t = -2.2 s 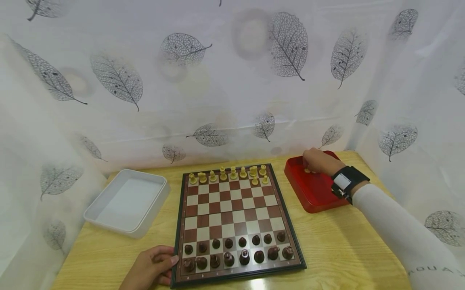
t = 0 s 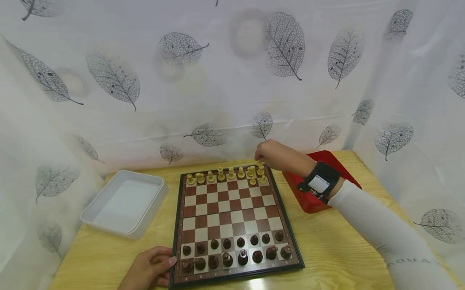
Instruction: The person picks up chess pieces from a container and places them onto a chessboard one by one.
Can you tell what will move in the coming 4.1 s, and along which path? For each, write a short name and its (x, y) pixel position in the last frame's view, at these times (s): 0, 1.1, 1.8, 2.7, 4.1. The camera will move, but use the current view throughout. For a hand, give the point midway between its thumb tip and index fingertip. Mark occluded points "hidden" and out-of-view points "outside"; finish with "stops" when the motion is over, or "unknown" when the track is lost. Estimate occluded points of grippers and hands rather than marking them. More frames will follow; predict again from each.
white chess pawn: (259, 164) (243, 182) hidden hidden (242, 181)
right hand: (257, 161) (239, 181) (240, 180) (241, 183) (295, 162)

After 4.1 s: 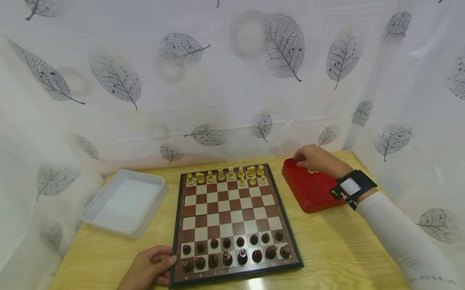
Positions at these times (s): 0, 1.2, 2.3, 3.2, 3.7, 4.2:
white chess pawn: hidden (310, 170) (310, 170) (294, 159) (269, 161) (240, 173)
right hand: (295, 163) (307, 171) (309, 169) (292, 157) (266, 160) (239, 171)

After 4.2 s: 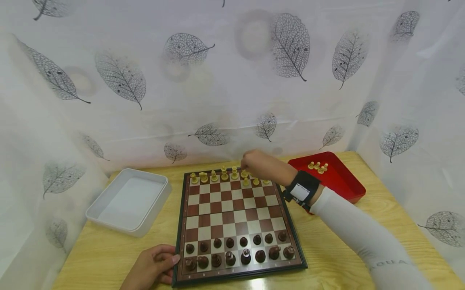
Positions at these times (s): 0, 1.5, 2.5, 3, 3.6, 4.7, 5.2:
white chess pawn: (244, 173) (235, 184) stops
right hand: (243, 171) (232, 184) (241, 172) (271, 162) (308, 163) (320, 169) (320, 169)

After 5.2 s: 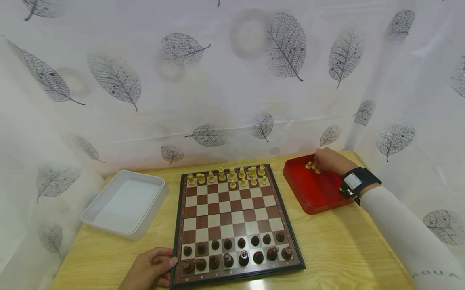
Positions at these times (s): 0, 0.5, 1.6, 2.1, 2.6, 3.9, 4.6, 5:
white chess pawn: (318, 170) (319, 168) (287, 161) (253, 167) (232, 177) (222, 187) stops
right hand: (318, 168) (318, 164) (284, 157) (249, 164) (227, 174) (218, 185) (222, 186) (221, 179)

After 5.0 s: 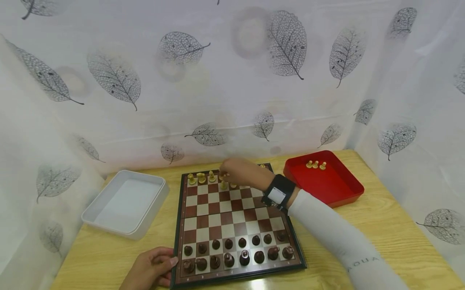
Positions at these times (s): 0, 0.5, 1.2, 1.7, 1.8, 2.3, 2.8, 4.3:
white chess pawn: (310, 164) (310, 164) (310, 164) (310, 164) (310, 164) (309, 165) (309, 168) (300, 162)
right hand: (221, 179) (256, 159) (298, 156) (306, 163) (306, 164) (308, 165) (308, 168) (297, 160)

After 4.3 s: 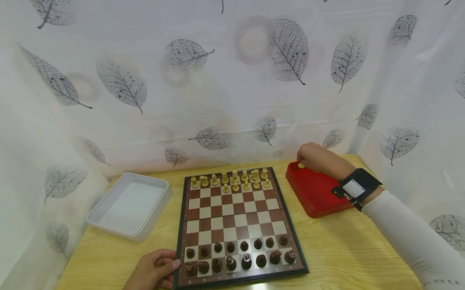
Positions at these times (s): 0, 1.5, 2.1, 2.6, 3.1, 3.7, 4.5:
white chess pawn: (302, 165) (225, 178) (214, 184) (215, 188) stops
right hand: (299, 163) (227, 176) (212, 184) (212, 188) (211, 190) (211, 190) (226, 178)

